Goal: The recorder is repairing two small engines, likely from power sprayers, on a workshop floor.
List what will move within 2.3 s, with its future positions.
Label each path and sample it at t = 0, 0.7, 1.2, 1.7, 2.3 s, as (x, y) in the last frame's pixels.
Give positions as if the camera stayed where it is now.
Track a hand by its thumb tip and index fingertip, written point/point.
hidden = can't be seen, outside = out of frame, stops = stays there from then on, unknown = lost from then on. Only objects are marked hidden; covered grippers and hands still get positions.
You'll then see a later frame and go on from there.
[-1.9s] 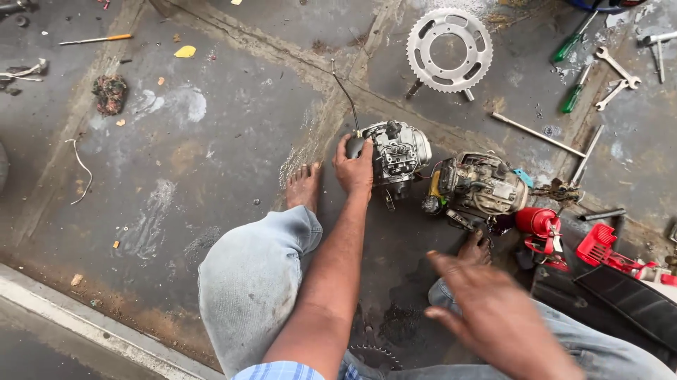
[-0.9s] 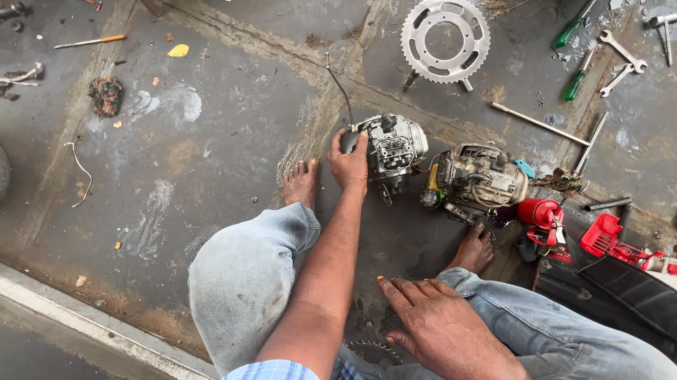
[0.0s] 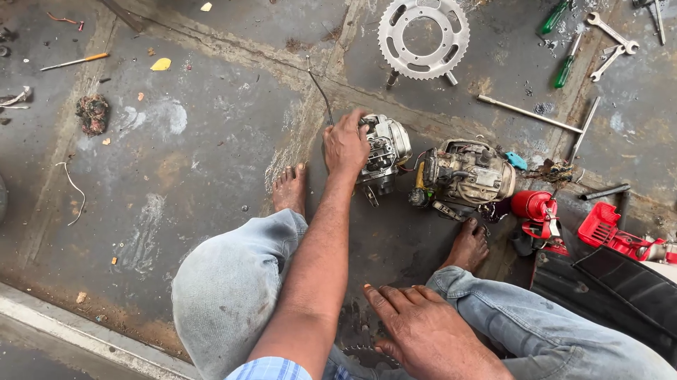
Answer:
right hand: (381, 353)/(368, 285) (465, 242)/(475, 241) unknown

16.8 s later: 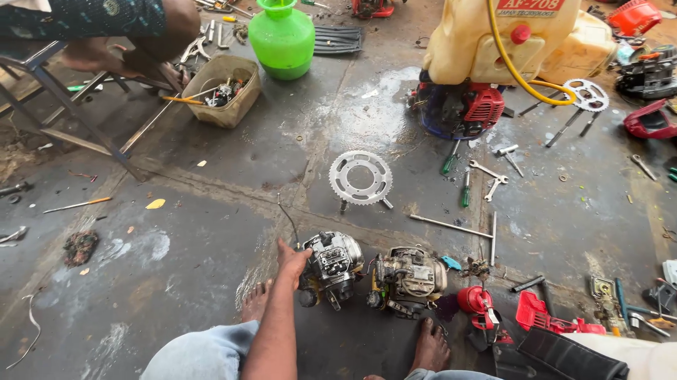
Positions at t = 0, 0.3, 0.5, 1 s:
left hand: (312, 249)/(278, 238) (293, 257)/(283, 249) (290, 266)/(286, 259) (308, 274)/(301, 260)

